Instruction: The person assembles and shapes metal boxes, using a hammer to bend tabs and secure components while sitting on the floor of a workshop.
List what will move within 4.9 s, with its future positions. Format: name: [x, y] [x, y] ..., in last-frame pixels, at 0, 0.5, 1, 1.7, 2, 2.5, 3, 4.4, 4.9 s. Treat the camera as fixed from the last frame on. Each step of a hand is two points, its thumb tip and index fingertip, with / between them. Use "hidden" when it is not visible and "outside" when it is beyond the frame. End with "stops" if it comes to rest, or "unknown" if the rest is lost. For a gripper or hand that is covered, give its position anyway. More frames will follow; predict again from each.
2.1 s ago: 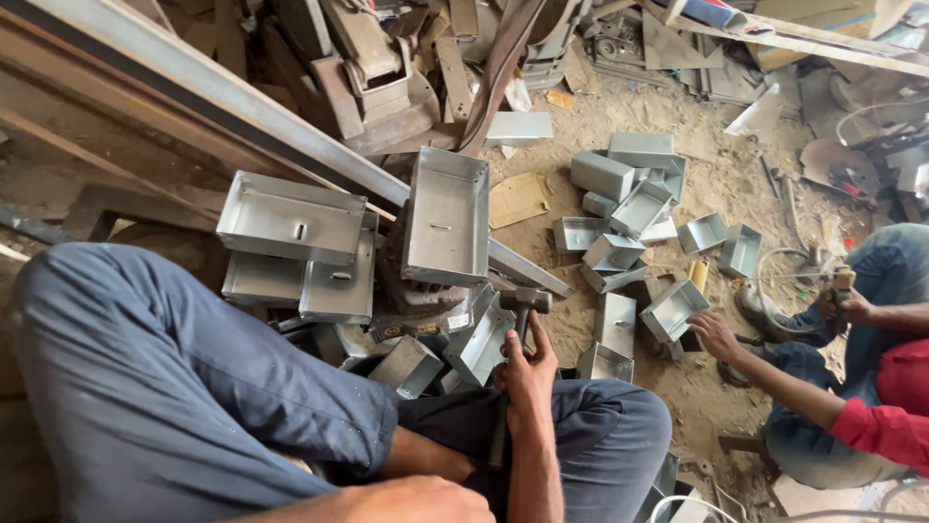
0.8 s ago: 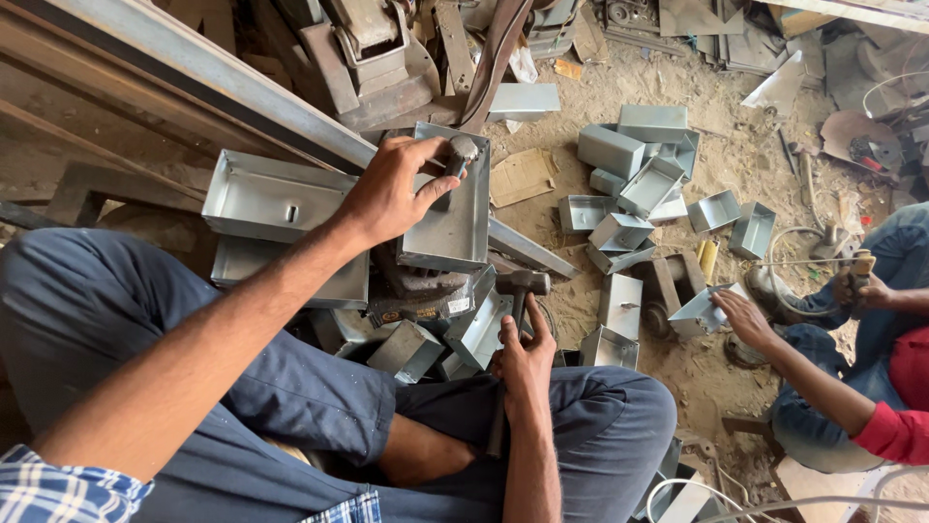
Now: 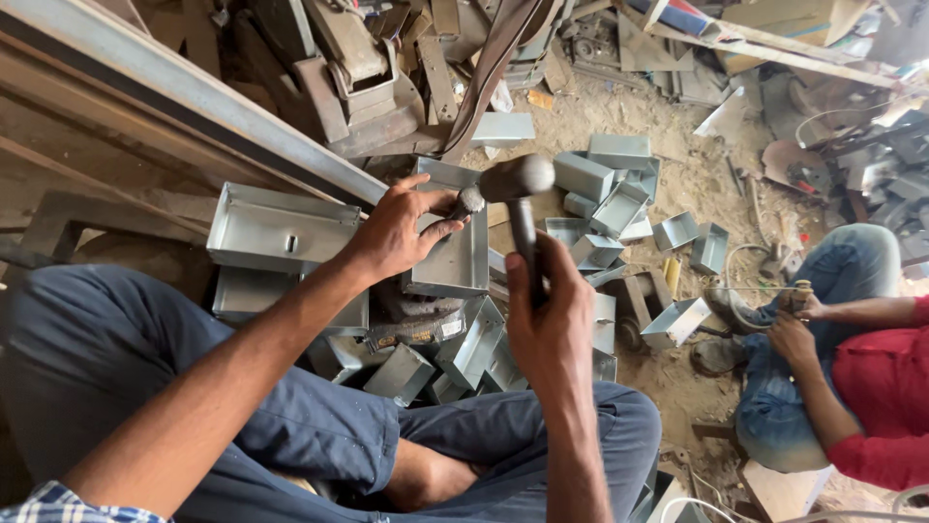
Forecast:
hammer: [524, 240] [839, 159] [562, 326] [618, 206] [498, 239] [561, 335] [544, 361] [534, 359] [532, 358]
steel chisel: [460, 212] [455, 203] [463, 204] [461, 206] [460, 207] [459, 208] [508, 503] hidden hidden
slotted sheet-metal box: [453, 247] [453, 247] [453, 247] [453, 247] [453, 247] [453, 247] [453, 247] [448, 212] [457, 195]
left hand: [462, 229]/[464, 206] [454, 224]/[459, 202] [467, 227]/[465, 198] [463, 227]/[463, 198] [466, 234]/[466, 204] [463, 233]/[467, 211] [489, 509]/[494, 482] [428, 180]/[402, 186] [437, 164]/[424, 161]
right hand: [517, 258]/[526, 246] [666, 188]/[667, 188] [554, 326]/[535, 329] [596, 234]/[584, 230] [482, 259]/[506, 237] [567, 338]/[544, 344] [549, 352]/[529, 360] [542, 342]/[521, 351] [542, 342]/[520, 352]

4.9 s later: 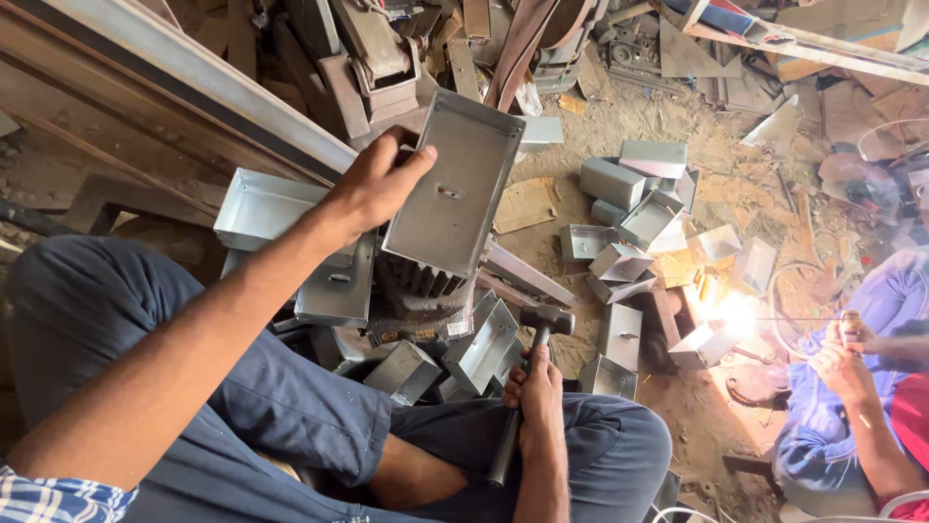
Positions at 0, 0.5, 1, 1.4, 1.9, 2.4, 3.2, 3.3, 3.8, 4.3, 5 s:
hammer: [533, 360] [534, 361] [539, 361] [533, 359] [530, 359] [541, 363] [536, 359] [537, 356] [560, 335] [535, 193] [529, 246]
slotted sheet-metal box: [453, 185] [455, 185] [454, 213] [454, 221] [462, 229] stops
left hand: [434, 153]/[425, 151] [447, 166]/[434, 149] [434, 189]/[403, 192] [439, 187]/[402, 165] outside [469, 515]/[482, 491] [484, 203]/[471, 174] [480, 206]/[468, 179] [478, 218]/[470, 195] [474, 219]/[458, 200] [474, 224]/[464, 205]
right hand: [544, 345]/[521, 353] [545, 344]/[523, 355] [548, 344]/[525, 352] [542, 343]/[519, 351] [538, 341]/[518, 351] [546, 343]/[530, 356] [544, 340]/[523, 349] [548, 339]/[527, 348] [560, 336]/[538, 347] [501, 221]/[513, 234] [528, 247]/[517, 267]

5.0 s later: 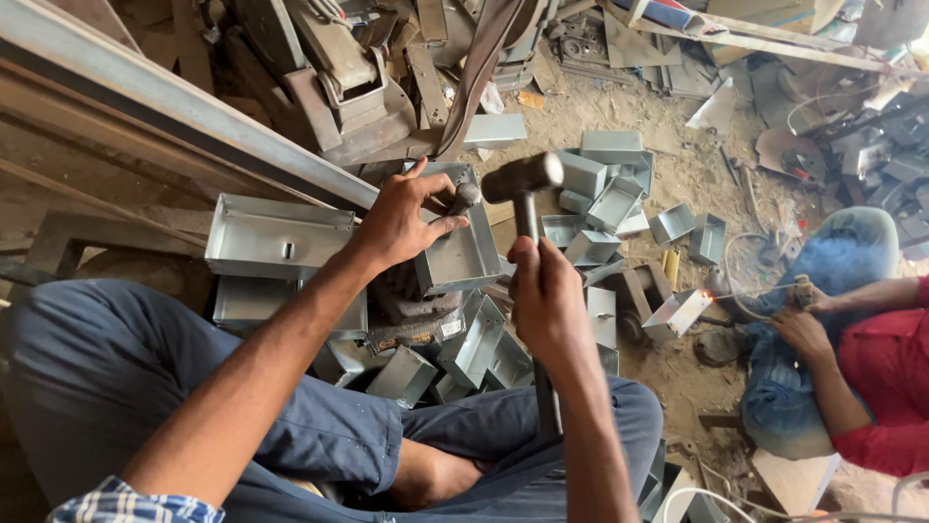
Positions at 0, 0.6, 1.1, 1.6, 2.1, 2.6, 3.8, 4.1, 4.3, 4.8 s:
hammer: [527, 240] [553, 357] [543, 352] [545, 351] [538, 350] [541, 348] [537, 347] [537, 348] [537, 344] [565, 353]
steel chisel: [459, 203] [480, 187] hidden hidden hidden hidden hidden hidden hidden hidden
slotted sheet-metal box: [456, 240] [456, 240] [456, 240] [456, 240] [456, 240] [456, 240] [456, 240] [450, 222] [465, 207] [426, 183]
left hand: [467, 223]/[455, 205] [482, 201]/[482, 175] [516, 496]/[527, 473] [526, 478]/[537, 454] [518, 354]/[521, 322] [426, 198]/[431, 174] [419, 179]/[375, 178] [414, 210]/[388, 163] [422, 189]/[419, 112] [375, 179]/[361, 117]
right hand: [528, 241]/[517, 261] [561, 337]/[542, 347] [550, 332]/[532, 343] [550, 333]/[533, 345] [544, 331]/[527, 343] [547, 327]/[528, 339] [544, 328]/[525, 341] [545, 328]/[526, 340] [544, 325]/[526, 338] [568, 337]/[549, 347]

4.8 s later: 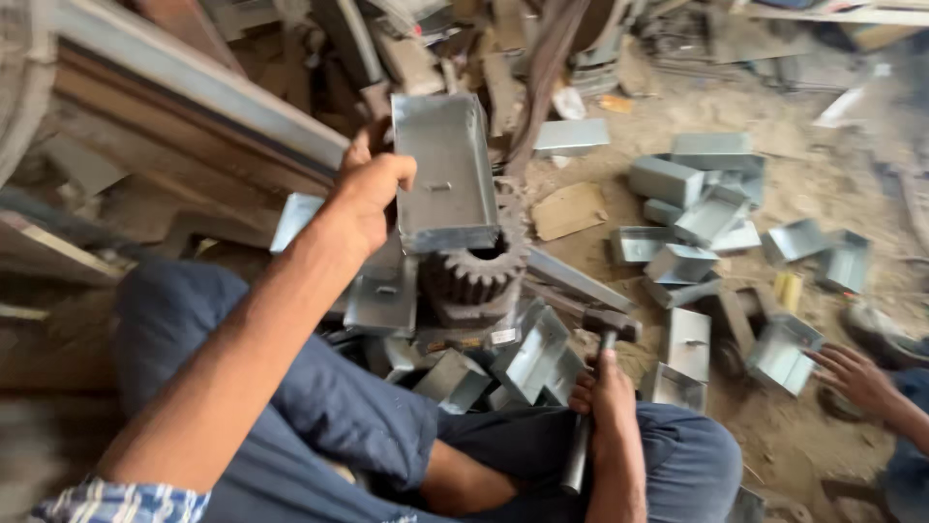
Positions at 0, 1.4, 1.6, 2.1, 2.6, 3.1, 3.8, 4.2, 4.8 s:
hammer: [599, 366] [575, 361] [573, 359] [570, 359] [592, 349] [584, 363] [581, 296] [456, 263] [450, 263]
slotted sheet-metal box: [443, 171] [308, 210] [306, 212] [304, 211] [340, 208] stops
left hand: [405, 170]/[398, 113] [300, 238]/[216, 207] [298, 238]/[204, 210] [298, 214]/[198, 217] [477, 277]/[495, 259] [623, 333]/[635, 325] [539, 368]/[512, 374] [442, 323]/[414, 341] [445, 325]/[433, 336]
right hand: [604, 349]/[583, 358] [581, 341]/[563, 354] [581, 340]/[563, 352] [577, 340]/[559, 352] [608, 331]/[588, 338] [611, 342]/[595, 346] [587, 317]/[580, 291] [624, 322]/[582, 303] [632, 329]/[575, 310]

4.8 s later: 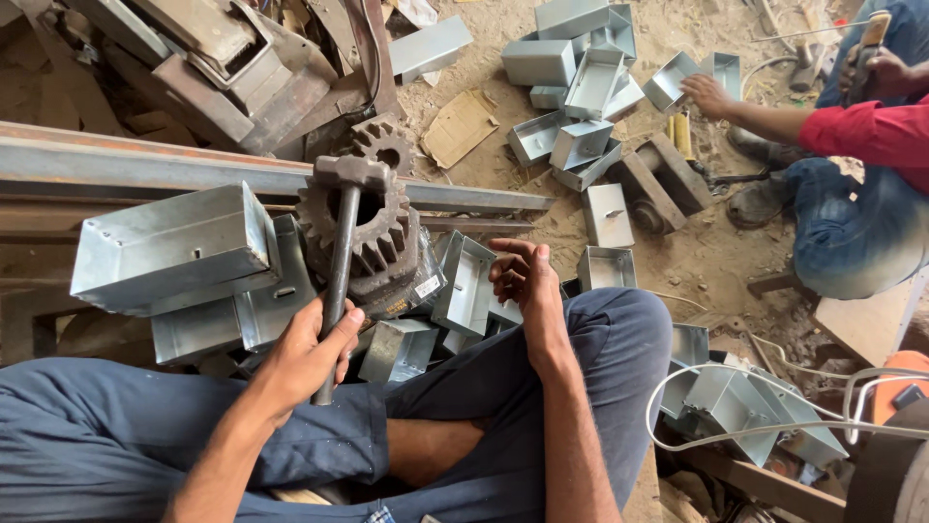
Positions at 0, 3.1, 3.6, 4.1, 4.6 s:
welded sheet-metal box: [682, 370] [682, 370] [660, 340] [657, 301] [715, 174]
left hand: [360, 313]/[356, 327] [364, 222]/[358, 236] [364, 222]/[362, 238] [365, 221]/[366, 239] [411, 190]/[383, 161]
right hand: [547, 244]/[492, 245] [655, 330]/[654, 310] [647, 329]/[642, 320] [655, 310]/[655, 301] [693, 204]/[690, 200]

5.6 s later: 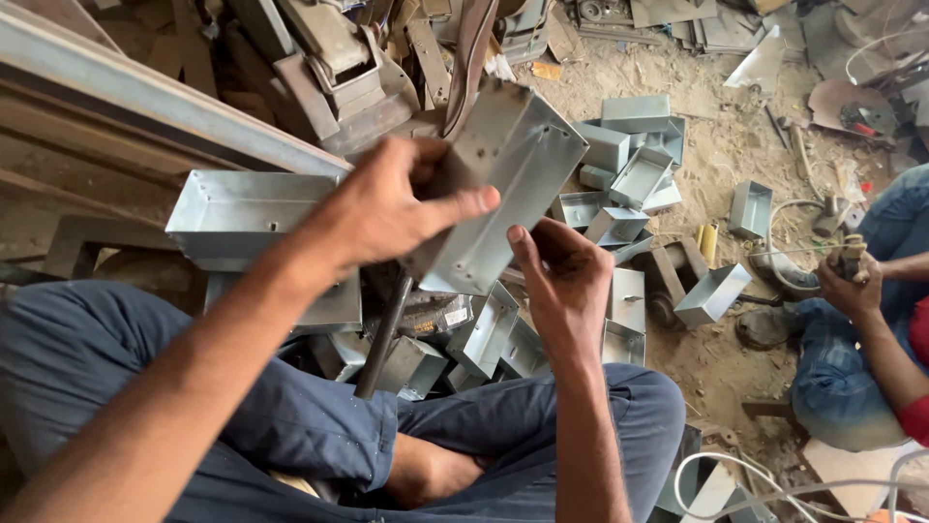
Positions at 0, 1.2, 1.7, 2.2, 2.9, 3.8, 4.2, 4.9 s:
hammer: [389, 320] [562, 265] [573, 182] [546, 193] [556, 207] [557, 257] [531, 213] [618, 230]
welded sheet-metal box: [496, 189] [437, 215] [448, 215] [442, 215] [443, 213] [426, 212] [430, 219] [438, 214]
left hand: [487, 208]/[465, 198] [435, 227]/[422, 199] [433, 215]/[438, 169] [417, 248]/[425, 168] [421, 263]/[422, 167] [447, 180]/[427, 172] [433, 208]/[418, 195] [440, 202]/[413, 198]
right hand: [519, 234]/[515, 225] [551, 299]/[578, 261] [558, 252]/[587, 196] [547, 247]/[569, 197] [549, 265]/[574, 213] [550, 284]/[576, 246] [532, 268]/[560, 216] [589, 300]/[634, 251]

